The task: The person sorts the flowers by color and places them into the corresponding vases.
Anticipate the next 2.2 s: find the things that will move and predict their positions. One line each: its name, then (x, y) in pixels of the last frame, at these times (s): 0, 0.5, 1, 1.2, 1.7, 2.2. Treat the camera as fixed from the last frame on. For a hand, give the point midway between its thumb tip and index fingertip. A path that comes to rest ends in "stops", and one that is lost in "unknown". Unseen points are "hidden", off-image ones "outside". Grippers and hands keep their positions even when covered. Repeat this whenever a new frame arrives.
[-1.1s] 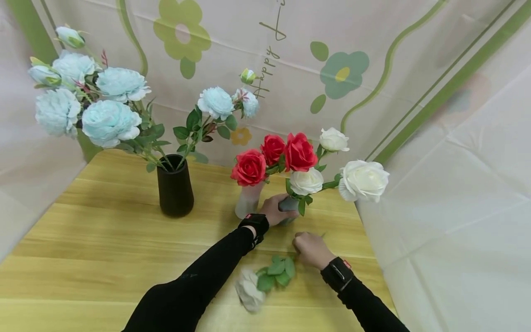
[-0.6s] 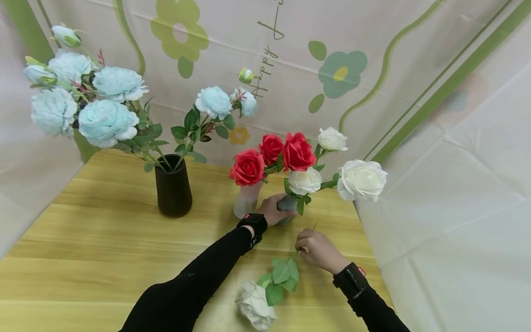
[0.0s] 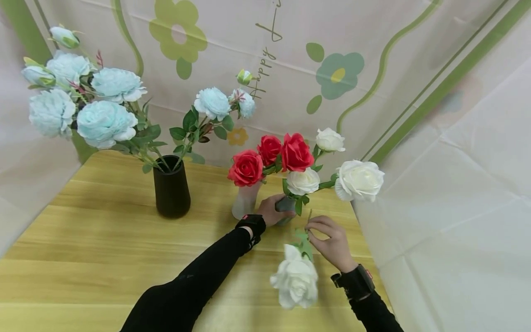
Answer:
white rose with leafy stem: (298, 265) (374, 244) (403, 218) (411, 217) (397, 214) (374, 202)
right hand: (307, 231) (320, 218) (332, 210) (337, 205) (330, 201) (313, 201)

